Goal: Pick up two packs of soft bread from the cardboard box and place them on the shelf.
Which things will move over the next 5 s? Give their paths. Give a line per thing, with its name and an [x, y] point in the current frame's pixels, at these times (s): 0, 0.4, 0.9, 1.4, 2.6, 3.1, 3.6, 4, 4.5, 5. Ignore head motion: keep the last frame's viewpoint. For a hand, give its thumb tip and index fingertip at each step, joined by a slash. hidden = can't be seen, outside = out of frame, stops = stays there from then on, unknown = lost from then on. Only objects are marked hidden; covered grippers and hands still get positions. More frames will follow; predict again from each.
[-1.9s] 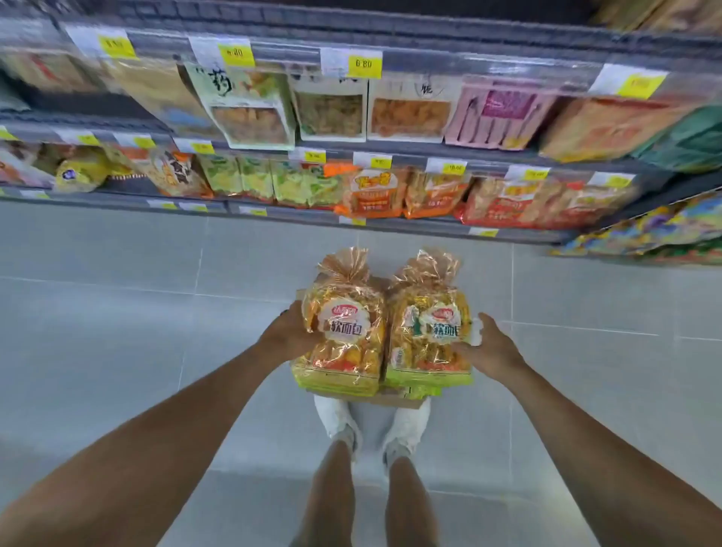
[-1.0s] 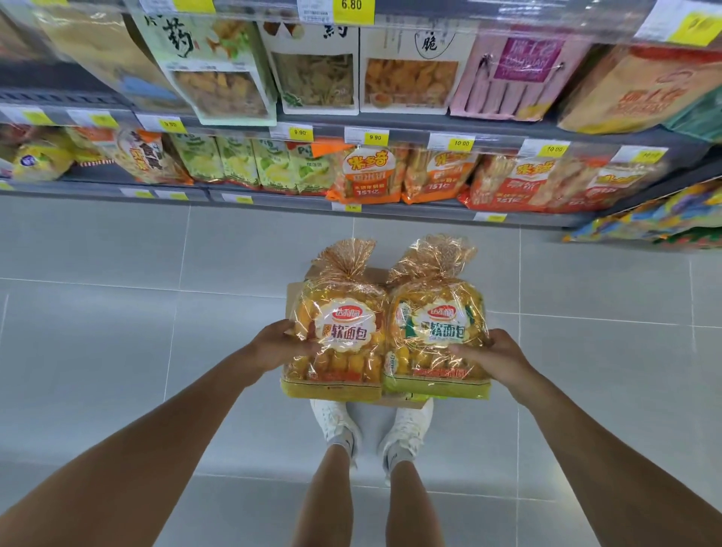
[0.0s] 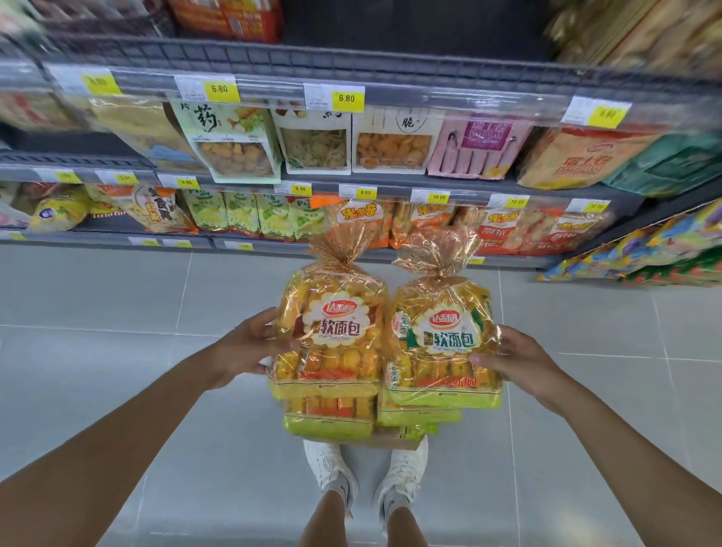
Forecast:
yellow-trimmed soft bread bag: [331, 327] [318, 208] [304, 66] [303, 76] [299, 106] [331, 80] outside outside outside outside
green-trimmed soft bread bag: [442, 335] [475, 230] [511, 85] outside outside outside stops
left hand: [303, 344]/[303, 313] [271, 226]/[274, 191] [241, 77]/[241, 37] [257, 96]/[260, 57] [266, 121]/[265, 93] [289, 88]/[291, 65] outside outside outside outside
right hand: [469, 358]/[470, 334] [509, 257]/[510, 229] [554, 123]/[588, 95] [556, 12]/outside outside [445, 36]/[445, 18] [435, 26]/outside outside [409, 3]/outside [371, 23]/outside

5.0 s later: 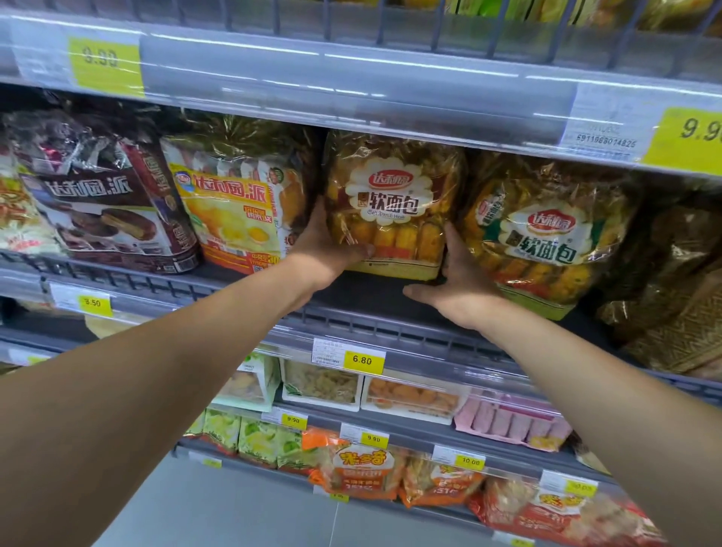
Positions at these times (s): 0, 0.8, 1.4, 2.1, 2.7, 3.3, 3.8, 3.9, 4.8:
green-trimmed soft bread bag: hidden outside outside outside outside outside outside outside [626, 308]
left hand: [381, 246]/[330, 193] [339, 302]/[350, 267] outside outside outside outside outside outside [233, 469]/[250, 414]
right hand: [399, 288]/[446, 218] [434, 321]/[457, 269] outside outside outside outside outside outside [685, 344]/[647, 307]

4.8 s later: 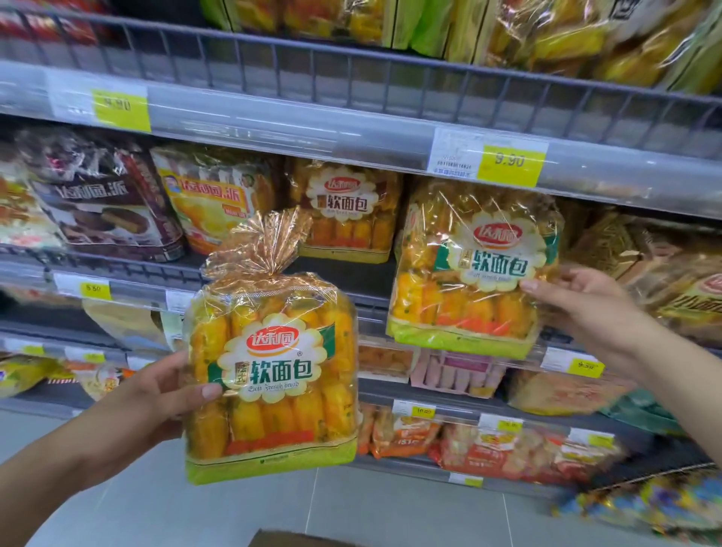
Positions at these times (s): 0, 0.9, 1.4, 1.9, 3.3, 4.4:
green-trimmed soft bread bag: [272, 374] [275, 384] [284, 377] [300, 367] [341, 222] [336, 273]
green-trimmed soft bread bag: [474, 268] [479, 244] [478, 240] [477, 252] stops
left hand: [228, 388]/[237, 360] [224, 397]/[238, 370] [247, 385]/[249, 363] [263, 373]/[269, 352] [292, 221]/[304, 214] [245, 410]/[257, 391]
right hand: [520, 292]/[519, 273] [483, 252]/[533, 243] [470, 237]/[536, 247] [492, 267]/[524, 268] [364, 237]/[393, 208] [390, 426]/[400, 400]

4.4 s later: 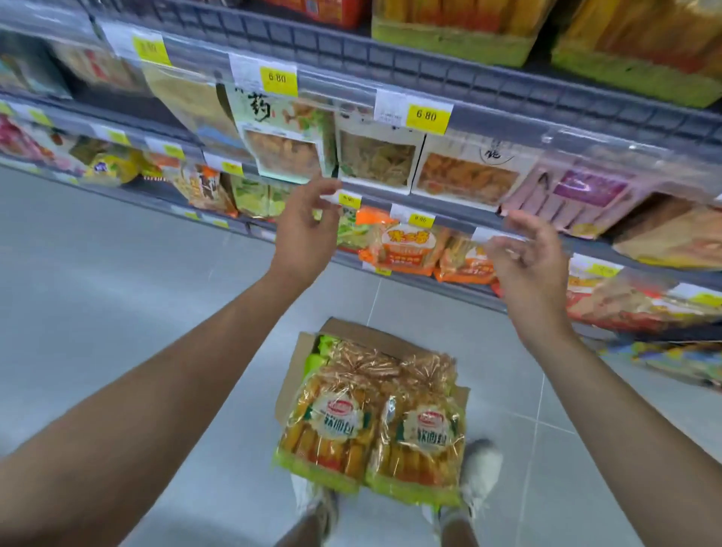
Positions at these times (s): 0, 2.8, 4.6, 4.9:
green-trimmed soft bread bag: [331, 426] hidden outside outside
green-trimmed soft bread bag: [420, 438] hidden hidden [690, 195]

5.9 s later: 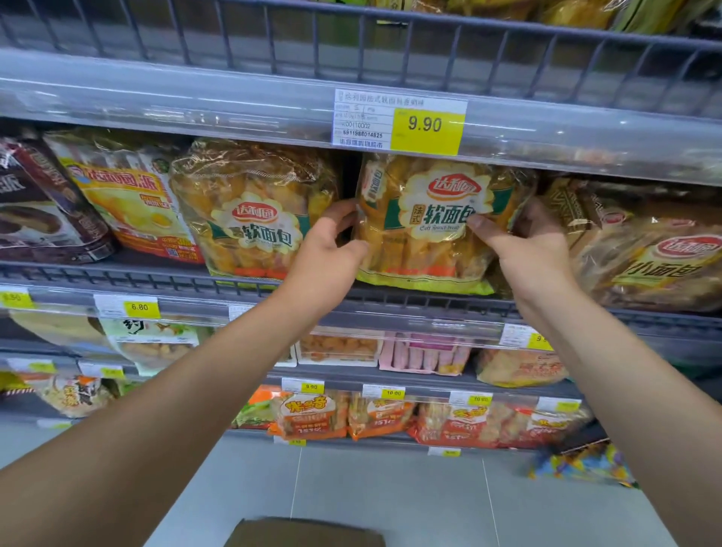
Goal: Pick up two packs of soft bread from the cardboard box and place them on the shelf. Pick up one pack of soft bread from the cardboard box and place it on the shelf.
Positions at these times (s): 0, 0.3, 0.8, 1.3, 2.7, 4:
green-trimmed soft bread bag: [438, 223] [442, 219] [437, 227] [418, 246] stops
left hand: [367, 241]/[363, 203] [378, 231]/[369, 206] [373, 249]/[365, 233] [351, 293]/[347, 269] outside unknown
right hand: [470, 218]/[488, 198] [466, 219]/[489, 200] [460, 246]/[477, 235] [463, 295]/[498, 270] outside outside

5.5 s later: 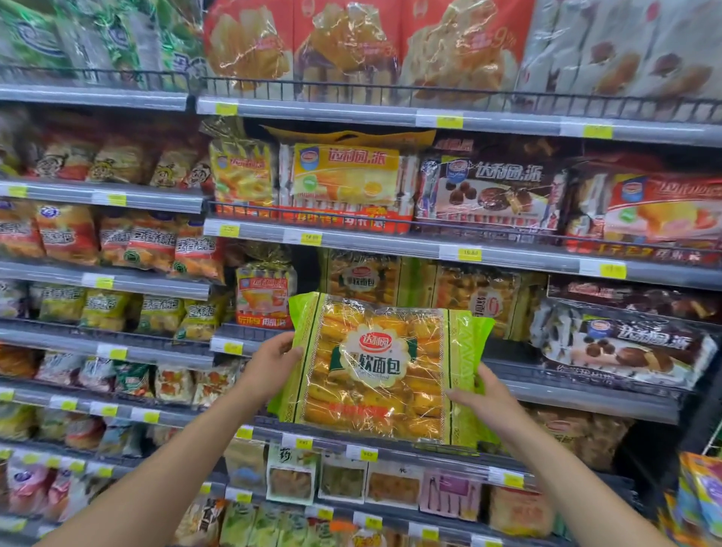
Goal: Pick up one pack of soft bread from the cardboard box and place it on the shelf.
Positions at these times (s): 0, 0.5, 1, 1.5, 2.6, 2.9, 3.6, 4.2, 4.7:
wide green-edged soft bread pack: [381, 368] [365, 302] [368, 297] [366, 300] [367, 289] [365, 288] [363, 317] hidden hidden
left hand: [303, 344]/[301, 332] [310, 287]/[316, 283] [322, 305]/[326, 286] [331, 317]/[325, 303] [335, 301]/[332, 295] [336, 301]/[332, 295] [369, 468]/[384, 445] outside outside
right hand: [441, 380]/[466, 350] [410, 314]/[439, 296] [406, 318]/[428, 307] [396, 323]/[421, 321] [392, 316]/[413, 307] [394, 318]/[406, 316] [428, 468]/[436, 449] outside outside

